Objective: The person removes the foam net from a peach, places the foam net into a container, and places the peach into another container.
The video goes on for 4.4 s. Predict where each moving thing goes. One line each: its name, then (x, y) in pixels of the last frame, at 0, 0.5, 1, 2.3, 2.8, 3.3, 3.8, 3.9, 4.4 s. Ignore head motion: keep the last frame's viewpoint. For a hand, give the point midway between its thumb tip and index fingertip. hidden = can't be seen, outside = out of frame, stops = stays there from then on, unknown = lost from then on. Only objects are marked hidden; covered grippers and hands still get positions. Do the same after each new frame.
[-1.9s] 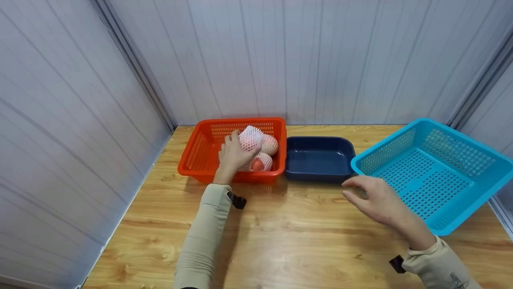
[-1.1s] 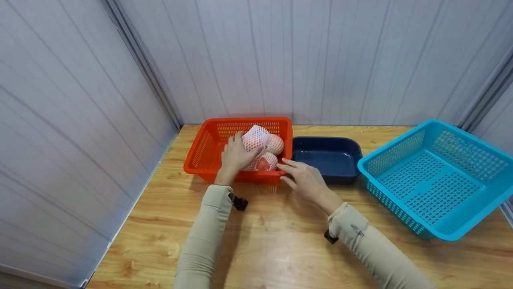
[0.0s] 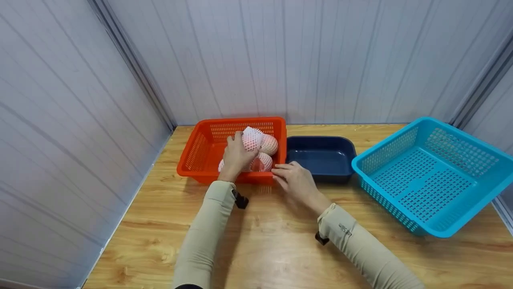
pink and yellow peach: (251, 141) (252, 140) (263, 143) (301, 195) (306, 199) (310, 204) (307, 202) (306, 199) (303, 192)
white foam net: (252, 139) (254, 137) (268, 139) (309, 194) (313, 200) (317, 205) (314, 202) (314, 199) (308, 190)
left hand: (249, 140) (250, 139) (263, 140) (301, 194) (306, 199) (309, 204) (310, 201) (310, 200) (304, 191)
right hand: (270, 172) (270, 172) (294, 165) (325, 177) (330, 182) (330, 187) (329, 189) stops

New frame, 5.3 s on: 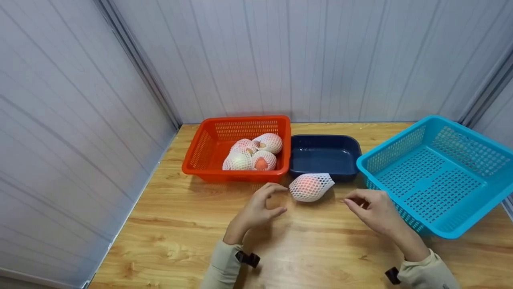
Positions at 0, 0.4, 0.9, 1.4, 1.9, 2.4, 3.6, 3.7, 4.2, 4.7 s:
pink and yellow peach: (307, 187) (307, 187) (307, 187) (307, 186) (308, 186) (308, 189) (311, 199) (313, 198) (319, 200) (323, 203)
white foam net: (311, 187) (311, 187) (311, 187) (312, 186) (313, 185) (314, 189) (318, 200) (319, 199) (325, 203) (326, 204)
left hand: (284, 198) (280, 195) (297, 188) (302, 184) (306, 183) (307, 186) (311, 197) (312, 196) (317, 200) (319, 202)
right hand: (342, 200) (343, 203) (342, 206) (342, 211) (341, 213) (339, 213) (335, 204) (335, 202) (334, 206) (325, 206)

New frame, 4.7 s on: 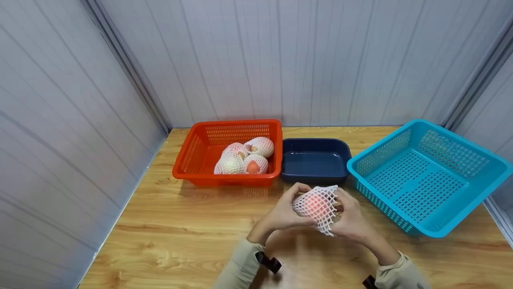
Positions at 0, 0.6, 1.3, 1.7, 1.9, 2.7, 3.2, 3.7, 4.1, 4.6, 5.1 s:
pink and yellow peach: (316, 206) (319, 200) (314, 202) (319, 203) (321, 204) (337, 208) (343, 212) (349, 216) (346, 217) stops
white foam net: (318, 207) (320, 202) (315, 203) (316, 204) (315, 204) (311, 202) (308, 202) (312, 188) (317, 170) (316, 155) (311, 154)
left hand: (311, 205) (300, 189) (298, 194) (301, 198) (300, 197) (294, 195) (290, 196) (291, 188) (294, 177) (301, 163) (301, 158)
right hand: (318, 209) (326, 204) (323, 206) (324, 207) (324, 207) (332, 209) (340, 214) (347, 218) (344, 219) stops

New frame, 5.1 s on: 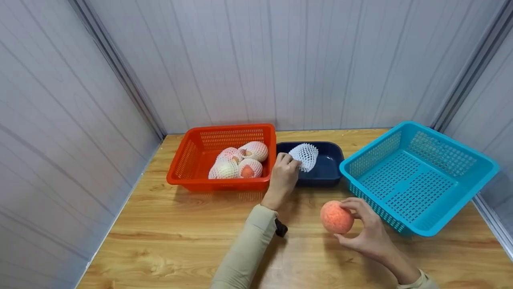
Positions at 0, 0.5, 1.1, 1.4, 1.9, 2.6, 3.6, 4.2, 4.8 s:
pink and yellow peach: (337, 217) (340, 218) (344, 222) (344, 227) (343, 233) (350, 219) (363, 173) (363, 165) (358, 172)
left hand: (295, 161) (294, 164) (295, 172) (303, 176) (304, 178) (313, 175) (354, 180) (358, 187) (356, 187)
right hand: (335, 220) (336, 221) (338, 220) (337, 221) (338, 222) (352, 209) (369, 164) (366, 163) (358, 174)

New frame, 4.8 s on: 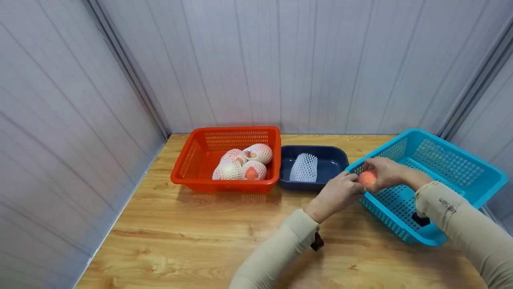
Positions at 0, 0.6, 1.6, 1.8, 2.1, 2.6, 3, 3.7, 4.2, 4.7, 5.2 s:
pink and yellow peach: (369, 178) (367, 182) (417, 194) stops
left hand: (361, 193) (360, 193) (362, 192) (362, 193) (361, 192) (356, 191) (332, 188) (286, 197) (272, 199) (268, 201) (268, 200)
right hand: (363, 180) (361, 185) (368, 172) (368, 169) (368, 173) (364, 183) (360, 192) (352, 205) (324, 197) (279, 185) (268, 181)

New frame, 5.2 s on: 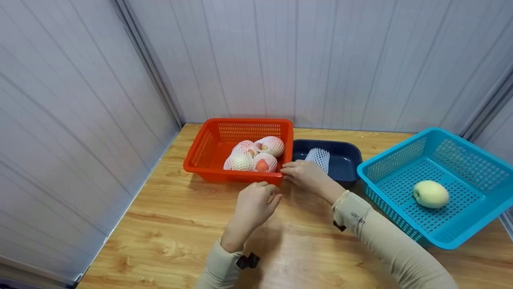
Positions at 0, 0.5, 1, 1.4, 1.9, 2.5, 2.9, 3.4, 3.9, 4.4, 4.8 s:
peach in white foam net: (265, 163) (265, 163) (265, 163) (268, 162) (268, 162) (269, 160) (270, 158) (272, 153) (272, 151) (284, 151) (295, 159)
left hand: (277, 193) (264, 161) (268, 151) (268, 157) (266, 156) (269, 156) (270, 156) (273, 153) (271, 151) (280, 152) (289, 161)
right hand: (278, 173) (279, 173) (279, 173) (280, 173) (279, 174) (279, 173) (279, 173) (280, 175) (290, 184) (305, 192) (317, 198)

